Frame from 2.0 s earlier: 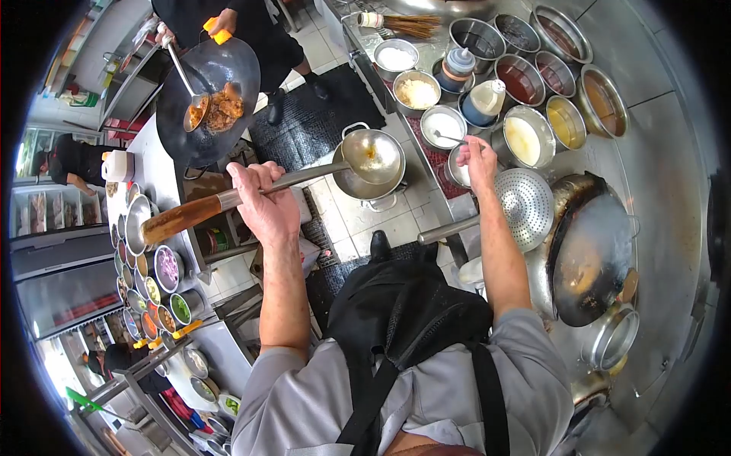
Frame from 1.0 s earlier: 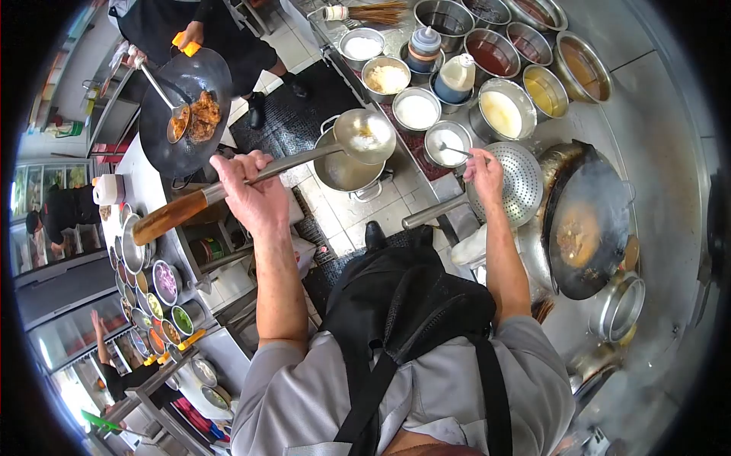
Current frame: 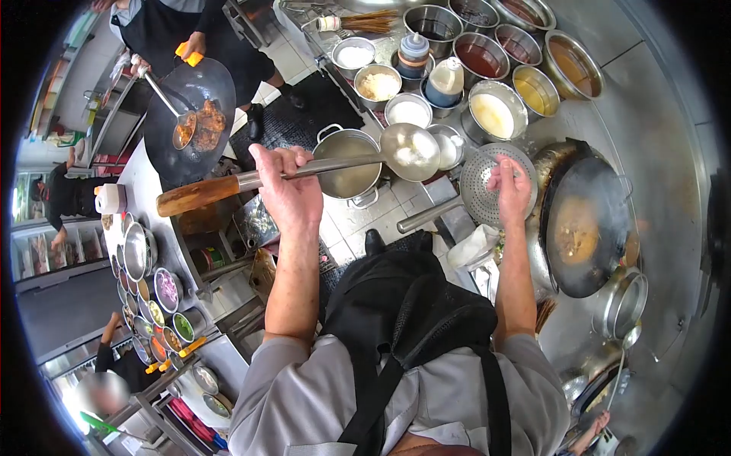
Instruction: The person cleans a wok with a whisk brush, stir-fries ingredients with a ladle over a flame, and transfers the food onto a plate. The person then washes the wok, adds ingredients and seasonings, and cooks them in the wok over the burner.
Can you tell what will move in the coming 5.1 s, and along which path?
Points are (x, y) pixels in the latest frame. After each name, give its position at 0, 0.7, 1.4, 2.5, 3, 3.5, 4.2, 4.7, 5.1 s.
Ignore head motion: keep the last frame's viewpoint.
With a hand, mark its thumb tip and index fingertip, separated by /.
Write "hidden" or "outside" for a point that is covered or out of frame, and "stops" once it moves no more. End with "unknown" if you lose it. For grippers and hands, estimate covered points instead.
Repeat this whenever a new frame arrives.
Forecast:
steel ladle with wooden handle: (314, 166) (601, 335) (592, 308) (593, 326) (581, 286) (598, 267) (592, 237) (598, 263) (591, 264)
left hand: (246, 152)/(275, 169) (612, 275)/(627, 304) (509, 317)/(521, 304) (503, 313)/(510, 303) (531, 168)/(535, 160) (494, 126)/(497, 110) (560, 134)/(555, 125) (583, 152)/(581, 141) (529, 116)/(526, 112)
right hand: (505, 160)/(496, 156) (608, 388)/(576, 368) (567, 342)/(568, 334) (593, 376)/(600, 356) (560, 345)/(573, 330) (577, 315)/(582, 305) (583, 289)/(580, 265) (591, 311)/(586, 280) (581, 308)/(577, 284)

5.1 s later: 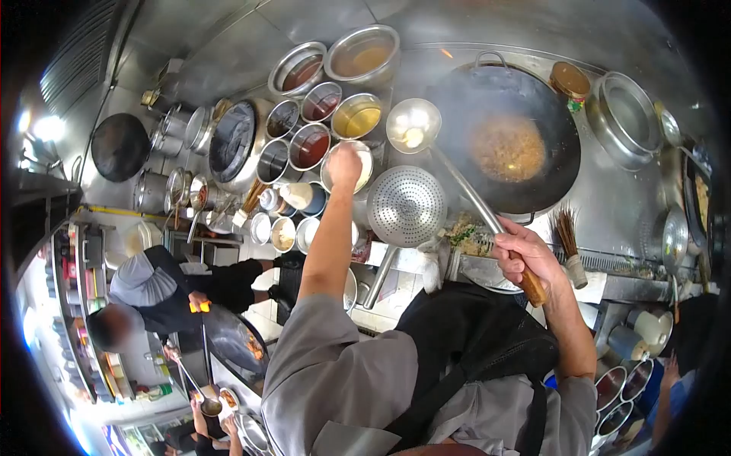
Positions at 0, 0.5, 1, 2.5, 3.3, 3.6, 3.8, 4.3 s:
steel ladle with wooden handle: (468, 194) (459, 188) (448, 188) (559, 161) (585, 236) (547, 188) (540, 209) (551, 211)
black wok with loop handles: (505, 139) (505, 139) (505, 139) (505, 139) (503, 141) (501, 146) (498, 148) (499, 154)
white folded cloth: (433, 269) (433, 269) (433, 269) (442, 260) (506, 218) (501, 215) (503, 223) (504, 223)
left hand: (356, 150)/(353, 149) (361, 174)/(356, 170) (386, 135)/(380, 129) (426, 256)/(445, 243) (509, 210)/(505, 206) (504, 208)/(495, 203) (506, 210)/(506, 209) (505, 210)/(504, 207)
right hand: (500, 238)/(487, 218) (495, 242)/(490, 222) (488, 238)/(476, 217) (572, 208)/(577, 181) (623, 296)/(616, 261) (569, 244)/(567, 214) (572, 273)/(569, 241) (584, 265)/(579, 234)

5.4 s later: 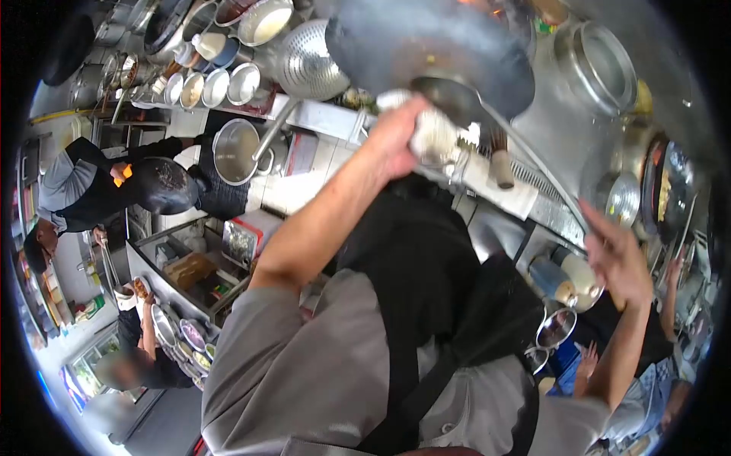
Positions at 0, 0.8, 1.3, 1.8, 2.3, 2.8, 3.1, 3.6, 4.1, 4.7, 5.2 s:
steel ladle with wooden handle: (531, 154) (539, 151) (535, 142) (533, 117) (525, 63) outside outside (514, 73) (536, 168) (509, 130) (517, 89)
black wok with loop handles: (432, 51) (446, 54) (443, 47) (443, 32) (447, 10) outside outside (429, 27) (451, 52) (435, 70) (433, 44)
white folded cloth: (425, 129) (431, 137) (430, 120) (435, 94) (437, 86) (430, 86) (425, 79) (405, 116) (437, 132) (405, 168) (413, 145)
left hand: (432, 99)/(438, 104) (433, 114)/(439, 114) (436, 101)/(442, 105) (437, 77)/(444, 83) (441, 77)/(444, 77) (437, 75)/(434, 77) (437, 71)/(431, 76) (417, 97)/(421, 85) (433, 103)/(439, 117) (414, 138)/(416, 135) (421, 128)/(422, 122)
right hand: (585, 239)/(581, 204) (591, 223)/(580, 188) (579, 209)/(571, 170) (577, 177)/(565, 136) (552, 168)/(561, 133) outside outside (554, 178)/(561, 137) (573, 231)/(570, 189) (546, 199)/(547, 162) (531, 178)/(545, 149)

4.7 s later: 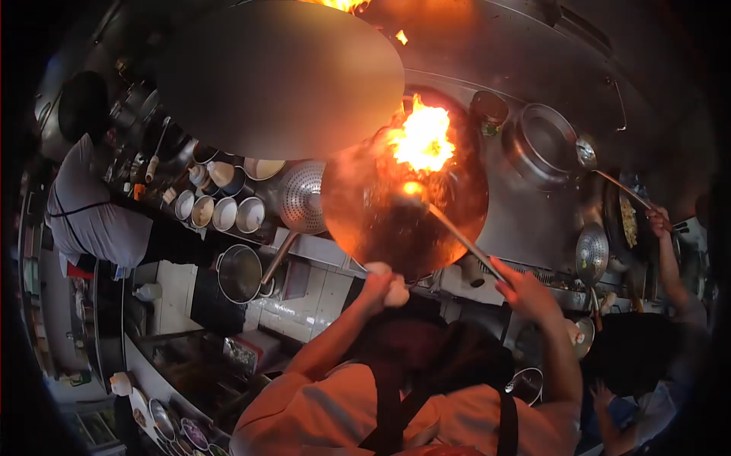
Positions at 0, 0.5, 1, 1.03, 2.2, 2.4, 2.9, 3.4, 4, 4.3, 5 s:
steel ladle with wooden handle: (463, 239) (464, 206) (439, 190) (434, 193) (433, 205) (443, 216) (456, 213) (472, 214) (343, 404) outside outside
black wok with loop handles: (404, 203) (401, 185) (400, 160) (399, 161) (399, 153) (401, 162) (411, 153) (417, 149) stops
white folded cloth: (391, 285) (396, 267) (400, 246) (399, 248) (368, 232) (380, 225) (379, 244) (391, 223) (371, 400) (397, 430) (393, 452)
left hand: (395, 260)/(396, 257) (398, 253)/(399, 247) (397, 234)/(391, 222) (395, 234)/(388, 223) (366, 222)/(362, 211) (378, 206)/(381, 208) (383, 240)/(370, 223) (380, 207)/(385, 208) (370, 410)/(361, 414) (393, 444)/(389, 447) outside
right hand: (501, 281)/(496, 254) (486, 270)/(493, 245) (444, 238)/(451, 217) (440, 236)/(444, 218) (454, 245)/(446, 236) (464, 260)/(458, 244) (484, 248)/(471, 234) (506, 246)/(490, 231) (386, 393)/(368, 382) outside outside

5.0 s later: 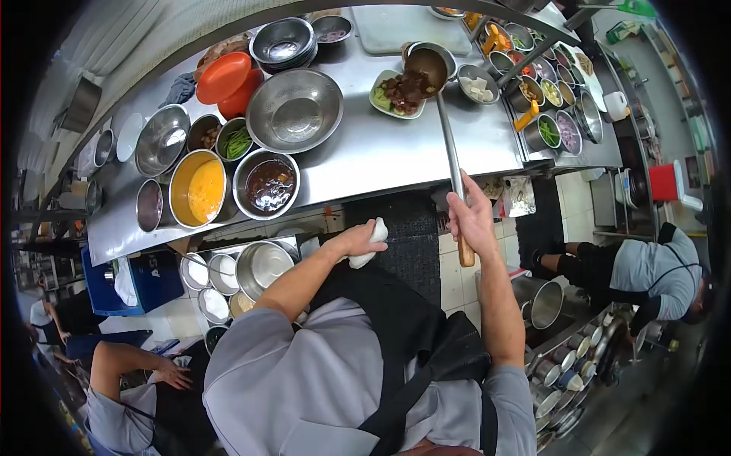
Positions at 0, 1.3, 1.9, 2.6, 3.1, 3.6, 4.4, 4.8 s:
steel ladle with wooden handle: (450, 148) (444, 145) (530, 366) outside outside outside outside outside
white folded cloth: (371, 242) (395, 238) (443, 294) (495, 394) stops
left hand: (385, 248)/(372, 227) (411, 246)/(396, 223) (445, 301)/(459, 288) (494, 397)/(502, 393) (516, 403)/(525, 399) outside (459, 451)/(463, 447) (458, 448)/(463, 449)
right hand: (450, 196)/(460, 174) (454, 205)/(462, 175) (494, 413)/(504, 391) outside outside outside outside outside

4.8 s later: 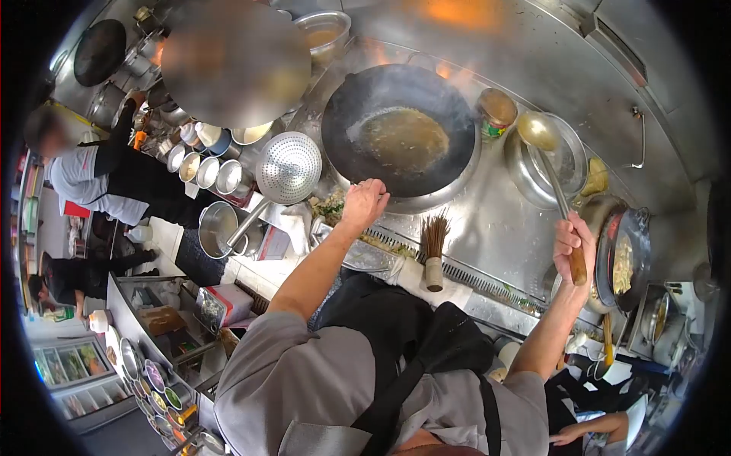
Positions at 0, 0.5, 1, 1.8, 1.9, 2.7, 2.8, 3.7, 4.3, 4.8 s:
steel ladle with wooden handle: (557, 194) (367, 172) (274, 132) (266, 142) (271, 141) (269, 136) (271, 135) (325, 160) (335, 169) (373, 190)
bamboo whisk brush: (434, 253) (434, 253) (462, 234) (389, 124) (401, 101) (380, 138) (388, 130) (400, 119) (429, 131) (552, 144)
left hand: (387, 196)/(381, 190) (380, 236)/(389, 203) (238, 137)/(235, 129) (228, 148)/(232, 154) (230, 152)/(234, 156) (237, 143)/(240, 149) (241, 142)/(243, 150) (291, 191)/(300, 198) (303, 209)/(298, 198) (326, 242)/(330, 233)
right hand: (572, 214)/(571, 215) (396, 187)/(385, 185) (448, 247)/(469, 233) (396, 143)/(408, 123) (399, 124)/(417, 109) (391, 163)/(396, 141) (400, 154)/(406, 134) (400, 146)/(419, 125) (432, 153)/(445, 131) (527, 176)/(549, 160)

